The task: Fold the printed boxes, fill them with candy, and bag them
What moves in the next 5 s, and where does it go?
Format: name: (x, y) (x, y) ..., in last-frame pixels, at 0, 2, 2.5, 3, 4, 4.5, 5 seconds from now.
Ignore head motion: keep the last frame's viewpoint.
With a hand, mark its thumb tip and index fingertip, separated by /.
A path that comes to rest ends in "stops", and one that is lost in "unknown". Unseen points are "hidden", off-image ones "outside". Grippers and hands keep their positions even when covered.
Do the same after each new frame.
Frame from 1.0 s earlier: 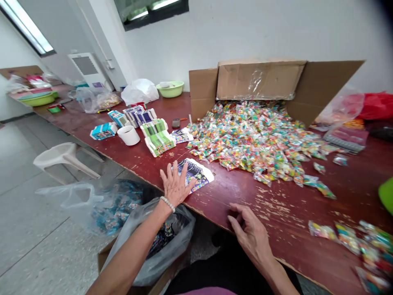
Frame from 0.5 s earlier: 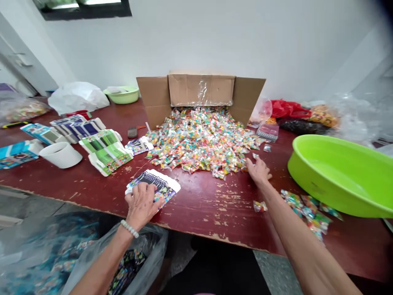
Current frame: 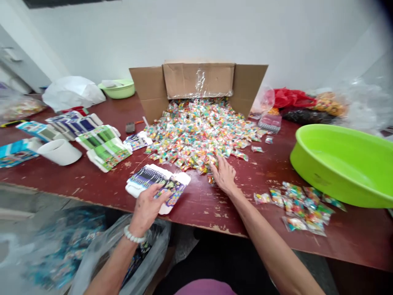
purple printed candy box: hidden (186, 229) (184, 230) (192, 249) (188, 246) (191, 247) (189, 270)
left hand: (171, 192)/(166, 189) (205, 236)/(205, 228) (191, 248)/(199, 232) (202, 264)/(204, 254) (191, 241)/(195, 235) (189, 247)/(184, 224) (188, 248)/(183, 228)
right hand: (212, 164)/(219, 156) (177, 243)/(179, 212) (186, 243)/(182, 232) (198, 265)/(193, 261) (193, 234)/(192, 228) (196, 233)/(194, 223) (193, 242)/(196, 243)

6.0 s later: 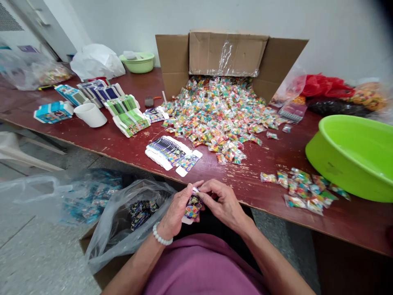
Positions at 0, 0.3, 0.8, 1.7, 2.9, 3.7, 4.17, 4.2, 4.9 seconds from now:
purple printed candy box: (193, 207) (192, 203) (193, 206) (193, 197) (194, 211) (197, 209) (197, 211) (197, 211) (192, 210)
small clear candy packet: (222, 158) (222, 158) (220, 159) (212, 188) hidden hidden hidden hidden hidden
left hand: (193, 185)/(203, 182) (192, 182)/(203, 189) (195, 196)/(195, 192) (190, 199)/(180, 193) (197, 193)/(202, 196) (196, 185)/(208, 194) (202, 188)/(205, 200) (203, 189)/(206, 200) (192, 187)/(199, 195)
right hand: (200, 194)/(200, 199) (201, 191)/(193, 189) (217, 164)/(216, 155) (219, 182)/(218, 183) (204, 201)/(206, 199) (206, 193)/(201, 184) (202, 197)/(203, 198) (202, 197)/(203, 197) (194, 207)/(196, 192)

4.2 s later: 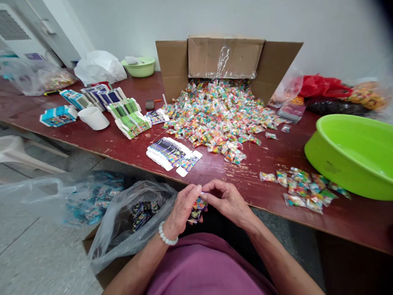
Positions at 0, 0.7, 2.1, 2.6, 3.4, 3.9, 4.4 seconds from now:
purple printed candy box: (196, 209) (192, 208) (188, 209) (141, 203) hidden hidden hidden
purple printed candy box: (189, 162) (189, 162) (189, 162) (186, 164) (191, 166) (194, 193) (197, 189)
left hand: (202, 188)/(205, 199) (191, 187)/(199, 194) (187, 206)/(184, 191) (146, 197)/(145, 191) (183, 169)/(183, 163) (206, 198)/(209, 195) (207, 207)/(209, 198)
right hand: (201, 195)/(203, 196) (193, 206)/(195, 191) (188, 217)/(185, 190) (184, 170)/(191, 155) (203, 157)/(203, 161) (199, 167)/(196, 165) (204, 182)/(209, 161)

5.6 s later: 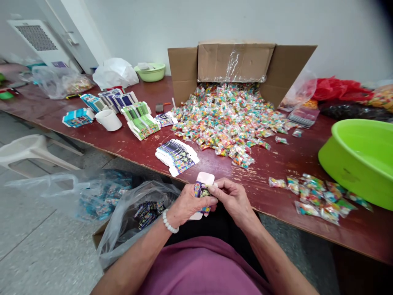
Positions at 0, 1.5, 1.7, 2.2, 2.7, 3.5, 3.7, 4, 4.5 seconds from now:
purple printed candy box: (202, 197) (204, 205) (206, 203) (206, 205) (194, 219) (200, 199) (205, 198) (211, 199) (208, 206)
small clear candy packet: hidden hidden hidden hidden (245, 160) (236, 176) (235, 178) (219, 182) hidden
left hand: (218, 200)/(213, 200) (202, 182)/(216, 193) (202, 183)/(216, 197) (204, 186)/(211, 185) (197, 218)/(200, 205) (206, 204)/(208, 195) (212, 203)/(212, 197) (220, 206)/(218, 196) (211, 190)/(217, 196)
right hand: (210, 186)/(211, 191) (209, 188)/(209, 189) (210, 185)/(213, 189) (211, 189)/(205, 188) (241, 161)/(245, 156) (236, 176)/(238, 168) (234, 174)/(237, 175) (226, 178)/(228, 182) (217, 192)/(214, 196)

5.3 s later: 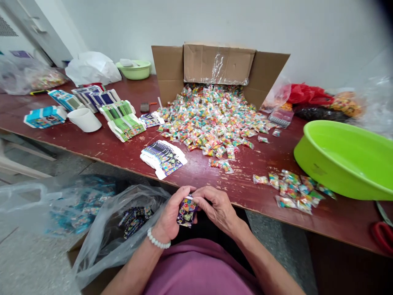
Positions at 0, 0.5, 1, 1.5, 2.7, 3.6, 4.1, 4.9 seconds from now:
purple printed candy box: (187, 211) (187, 213) (173, 208) hidden hidden hidden hidden hidden
purple printed candy box: (171, 166) (171, 166) (171, 166) (171, 165) (179, 197) (188, 196) (191, 205) (188, 207)
left hand: (189, 188)/(196, 190) (189, 191)/(199, 191) (174, 189)/(177, 186) (151, 180)/(146, 171) unknown
right hand: (194, 200)/(191, 203) (193, 200)/(191, 205) (170, 224)/(171, 193) (178, 167)/(184, 159) (174, 200)/(185, 171) (194, 186)/(192, 184) (195, 187)/(196, 191) (194, 191)/(193, 193)

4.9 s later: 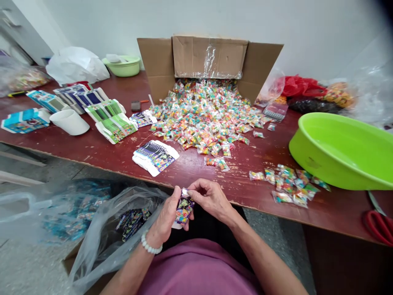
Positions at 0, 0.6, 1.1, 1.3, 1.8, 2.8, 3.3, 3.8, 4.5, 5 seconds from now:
purple printed candy box: (183, 211) (179, 212) (176, 211) (175, 213) (178, 227) (172, 206) (181, 211) (181, 214) (180, 216) (181, 213)
small clear candy packet: (211, 161) (211, 161) (208, 161) (207, 161) (257, 163) (263, 164) stops
small clear candy packet: (222, 165) (222, 165) (222, 165) (222, 165) (222, 165) (207, 170) (200, 190) (198, 194) (192, 196) hidden
left hand: (179, 188)/(193, 209) (179, 192)/(188, 212) (180, 200)/(182, 197) (181, 208)/(179, 201) (181, 221)/(180, 204) (179, 204)/(181, 195) (188, 213)/(190, 199) (193, 204)/(193, 198) (194, 206)/(194, 200) (176, 187)/(192, 199)
right hand: (189, 193)/(188, 194) (185, 195)/(185, 199) (208, 161)/(207, 160) (208, 160)/(209, 161) (252, 161)/(254, 160) (212, 171)/(212, 167) (203, 188)/(204, 181) (202, 192)/(200, 183) (198, 190)/(198, 187) (198, 185)/(194, 181)

